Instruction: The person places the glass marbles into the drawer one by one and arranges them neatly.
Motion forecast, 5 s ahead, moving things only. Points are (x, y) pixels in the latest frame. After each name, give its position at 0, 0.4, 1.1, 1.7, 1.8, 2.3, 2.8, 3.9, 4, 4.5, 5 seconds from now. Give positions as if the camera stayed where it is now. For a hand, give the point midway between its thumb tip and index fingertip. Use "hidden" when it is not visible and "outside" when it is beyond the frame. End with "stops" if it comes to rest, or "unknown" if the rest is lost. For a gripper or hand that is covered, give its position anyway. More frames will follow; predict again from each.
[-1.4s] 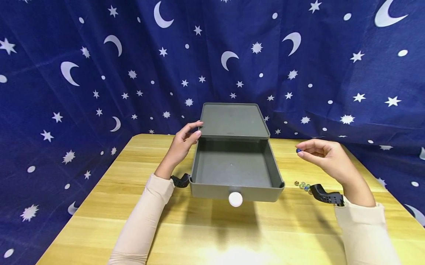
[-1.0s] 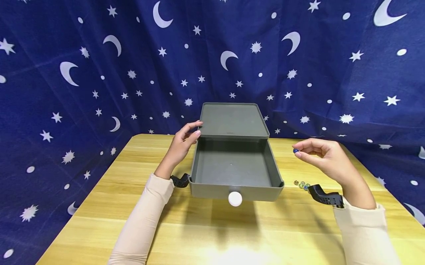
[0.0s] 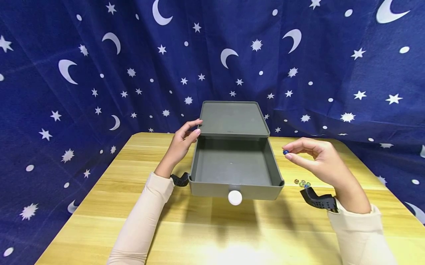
dark blue glass marble: (286, 152) (280, 153) (268, 155) (259, 156) (259, 156) (256, 171) hidden hidden hidden hidden hidden
right hand: (293, 155) (288, 156) (274, 157) (265, 157) (264, 158) (265, 158) (267, 157) (288, 153) (288, 155) (291, 159) (295, 155)

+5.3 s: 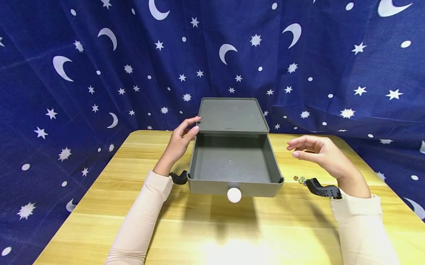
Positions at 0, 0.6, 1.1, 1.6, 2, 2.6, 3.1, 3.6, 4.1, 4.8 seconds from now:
right hand: (297, 151) (299, 152) (300, 156) (300, 160) (300, 163) (302, 169) (302, 173) (302, 176) stops

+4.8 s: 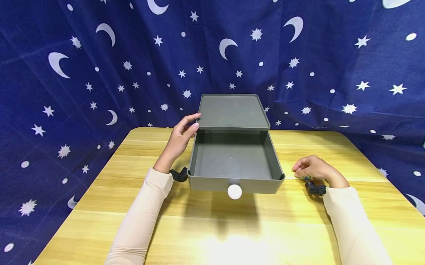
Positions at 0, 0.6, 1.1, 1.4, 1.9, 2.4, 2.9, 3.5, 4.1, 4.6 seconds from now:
amber glass marble: (296, 172) (296, 163) (296, 156) (295, 156) (295, 153) (293, 150) (292, 148) (289, 147) stops
right hand: (303, 174) (303, 165) (302, 158) (301, 158) (302, 156) (301, 152) (299, 150) (294, 149) stops

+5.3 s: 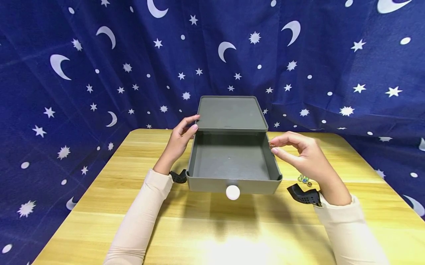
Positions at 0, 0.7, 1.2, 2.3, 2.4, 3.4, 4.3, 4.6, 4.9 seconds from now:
amber glass marble: (272, 146) (269, 147) (262, 146) (244, 163) (244, 163) hidden hidden hidden hidden
right hand: (279, 150) (274, 150) (266, 149) (253, 153) (253, 153) (275, 145) (298, 141) (300, 145) (302, 147)

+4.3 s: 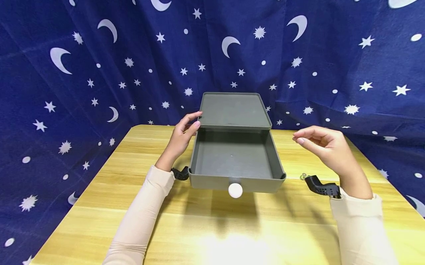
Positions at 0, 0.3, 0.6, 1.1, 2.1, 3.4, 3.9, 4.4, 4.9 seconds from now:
right hand: (303, 140) (304, 144) (306, 145) (311, 151) (311, 165) (310, 173) stops

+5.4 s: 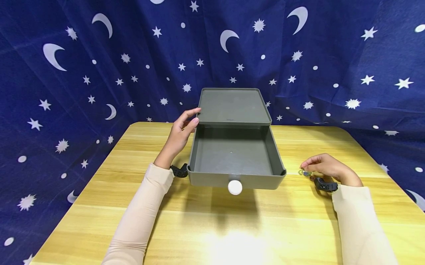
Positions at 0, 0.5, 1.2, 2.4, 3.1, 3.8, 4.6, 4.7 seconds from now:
pale clear glass marble: (303, 169) (304, 165) (307, 154) (305, 149) (304, 144) (302, 142) (297, 140) (295, 140)
right hand: (312, 169) (312, 166) (315, 155) (313, 152) (313, 147) (311, 144) (306, 142) (304, 143)

